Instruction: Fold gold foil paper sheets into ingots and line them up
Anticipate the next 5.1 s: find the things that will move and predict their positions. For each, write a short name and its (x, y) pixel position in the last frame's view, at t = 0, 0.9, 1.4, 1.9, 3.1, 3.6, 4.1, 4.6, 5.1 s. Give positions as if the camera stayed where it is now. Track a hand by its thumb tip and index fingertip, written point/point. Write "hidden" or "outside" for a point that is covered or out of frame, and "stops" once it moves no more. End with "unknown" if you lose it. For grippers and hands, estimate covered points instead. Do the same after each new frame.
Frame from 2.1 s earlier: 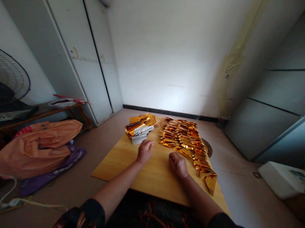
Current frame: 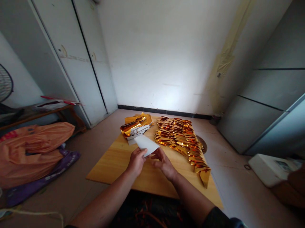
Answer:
gold foil paper sheet with white back: (147, 145) (158, 168) (159, 168) (159, 168) (157, 157) (157, 157) stops
left hand: (148, 149)/(147, 148) (154, 165)/(159, 162) (157, 163)/(161, 159) (156, 160)/(161, 158) (152, 157)/(154, 150) (151, 157)/(154, 148) (150, 155)/(154, 147) (152, 155)/(156, 155) (154, 157)/(155, 158)
right hand: (153, 163)/(152, 148) (162, 160)/(161, 147) (169, 174)/(160, 167) (164, 173)/(160, 167) (161, 152)/(163, 154) (163, 153)/(164, 151) stops

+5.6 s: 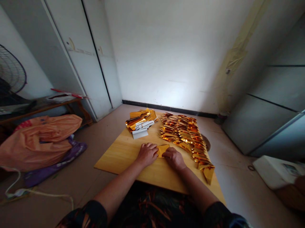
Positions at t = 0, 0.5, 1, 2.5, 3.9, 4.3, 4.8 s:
left hand: (157, 153)/(159, 151) (154, 155)/(158, 149) (155, 156)/(158, 149) (157, 157)/(157, 155) (155, 151)/(157, 152) (155, 147)/(157, 142) (156, 148)/(157, 142)
right hand: (166, 155)/(163, 157) (163, 154)/(164, 155) (165, 156)/(166, 155) (166, 158)/(164, 157) (166, 153)/(164, 153) (167, 149)/(167, 144) (167, 149)/(167, 145)

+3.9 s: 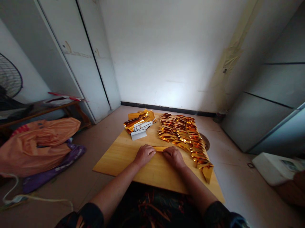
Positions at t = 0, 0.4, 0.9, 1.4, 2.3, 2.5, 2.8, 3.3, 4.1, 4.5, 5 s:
left hand: (154, 151)/(156, 153) (154, 148)/(156, 143) (155, 148)/(156, 143) (155, 149)/(155, 143) (156, 150)/(157, 152) (154, 150)/(156, 153) (153, 152)/(155, 154) (152, 152)/(155, 154) (154, 152)/(156, 154) (153, 153)/(156, 155) (151, 150)/(155, 149)
right hand: (165, 153)/(163, 153) (166, 149)/(166, 144) (166, 149)/(166, 145) (166, 149)/(166, 146) (166, 151)/(162, 151) (161, 155)/(158, 154) (161, 155)/(158, 154) (162, 155)/(160, 156) (174, 155)/(174, 159) (166, 153)/(165, 151) (167, 151)/(165, 153)

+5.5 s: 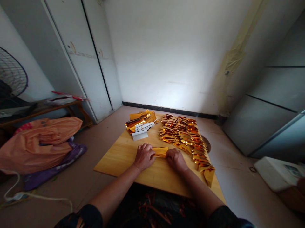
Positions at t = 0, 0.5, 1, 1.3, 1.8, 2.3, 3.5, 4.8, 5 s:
right hand: (169, 156)/(167, 158) (167, 154)/(167, 157) (167, 153)/(167, 156) (168, 153)/(168, 155) (168, 153)/(168, 153) (168, 153)/(169, 152) (163, 154)/(166, 152) (164, 152)/(161, 152) (164, 151)/(161, 152)

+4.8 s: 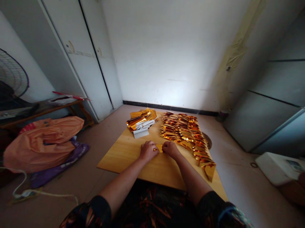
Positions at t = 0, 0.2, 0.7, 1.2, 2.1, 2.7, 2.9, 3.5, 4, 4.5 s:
gold foil paper sheet with white back: (160, 148) (160, 149) (159, 148) (158, 149) (162, 150) (162, 151) (163, 152) (162, 156) stops
left hand: (158, 151)/(157, 152) (158, 150)/(157, 150) (151, 150)/(155, 149) (152, 152)/(155, 154) (154, 153)/(153, 151) (154, 154)/(156, 144) (155, 154)/(157, 151) (153, 154)/(157, 156) (159, 159)/(156, 159) (160, 156)/(157, 158)
right hand: (165, 149)/(161, 150) (165, 149)/(162, 149) (165, 152)/(163, 149) (164, 150)/(163, 151) (171, 151)/(171, 151) (167, 155)/(167, 148) (167, 156)/(167, 155) (171, 162)/(168, 161) (171, 163)/(168, 163) (170, 153)/(169, 148)

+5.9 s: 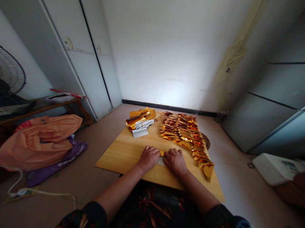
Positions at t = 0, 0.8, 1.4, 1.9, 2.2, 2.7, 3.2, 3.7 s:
left hand: (160, 155)/(159, 157) (159, 158)/(160, 155) (162, 159)/(162, 160) (161, 159)/(161, 160) (160, 160)/(162, 161) (159, 162)/(162, 162) (159, 164)/(163, 163) (161, 160)/(162, 161)

